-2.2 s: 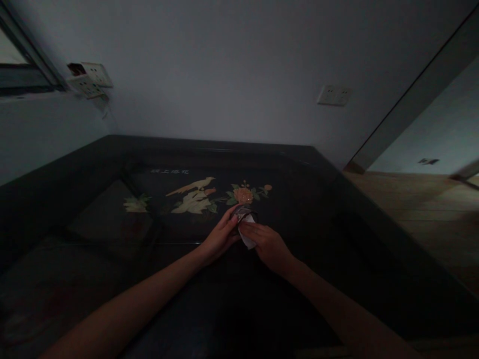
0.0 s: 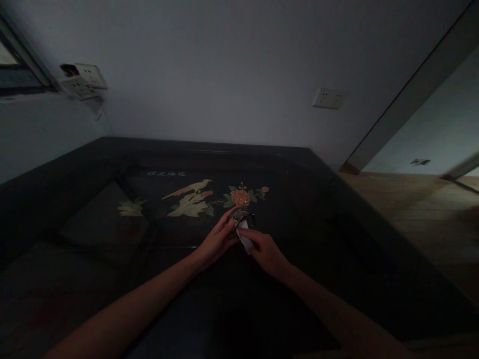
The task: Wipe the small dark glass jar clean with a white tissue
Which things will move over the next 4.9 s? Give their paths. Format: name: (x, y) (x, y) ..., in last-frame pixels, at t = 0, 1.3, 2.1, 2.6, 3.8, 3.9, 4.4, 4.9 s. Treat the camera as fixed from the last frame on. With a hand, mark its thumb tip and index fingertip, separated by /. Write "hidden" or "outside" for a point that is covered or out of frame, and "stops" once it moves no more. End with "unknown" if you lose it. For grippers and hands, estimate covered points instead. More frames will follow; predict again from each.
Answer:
white tissue: (245, 236) (241, 240) (243, 240) (242, 239) (242, 227) (242, 228) (240, 240) (244, 233)
left hand: (235, 220)/(238, 207) (235, 220)/(237, 207) (235, 220)/(237, 208) (232, 218)/(237, 210) (231, 218)/(241, 219) stops

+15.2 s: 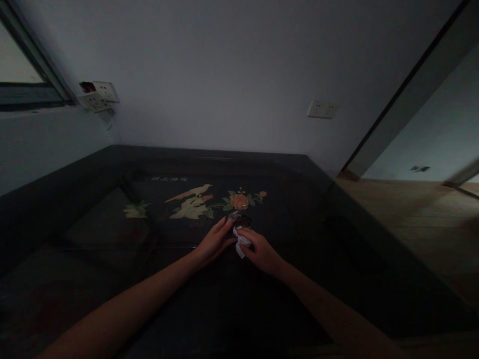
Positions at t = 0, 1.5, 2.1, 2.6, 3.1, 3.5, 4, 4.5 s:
small dark glass jar: (240, 225) (237, 219) (235, 220) (238, 221) (236, 221) (238, 223) (238, 222) (234, 208)
white tissue: (241, 242) (242, 232) (241, 235) (241, 237) (243, 236) (239, 239) (245, 241) (235, 220)
left hand: (232, 221)/(238, 217) (230, 217)/(237, 216) (231, 219)/(237, 216) (231, 221)/(237, 217) (230, 219)/(237, 216) (231, 219)/(237, 217) (234, 220)/(239, 216) (226, 203)/(235, 206)
right hand: (242, 245)/(232, 230) (246, 239)/(231, 231) (245, 240)/(232, 231) (246, 246)/(230, 231) (250, 239)/(234, 232) (244, 248)/(228, 230) (248, 240)/(235, 233) (235, 229)/(227, 216)

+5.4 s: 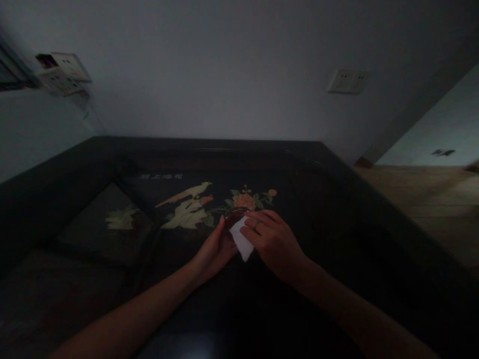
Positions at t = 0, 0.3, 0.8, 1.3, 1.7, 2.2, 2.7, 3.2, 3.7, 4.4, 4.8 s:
white tissue: (242, 238) (239, 242) (231, 236) (241, 228) (245, 229) (243, 220) (244, 226) (244, 219) (246, 225) stops
left hand: (227, 216)/(242, 214) (231, 219)/(245, 218) (228, 217)/(243, 221) (229, 219)/(243, 220) (233, 222)/(244, 221) stops
right hand: (246, 234)/(240, 235) (247, 245)/(238, 244) (221, 265)/(225, 236) (242, 240)/(238, 228) (243, 245)/(235, 235) (239, 245)/(233, 228) (239, 248)/(235, 238) (238, 246)/(233, 225) (241, 246)/(235, 238) (238, 244)/(232, 232) (239, 247)/(240, 228)

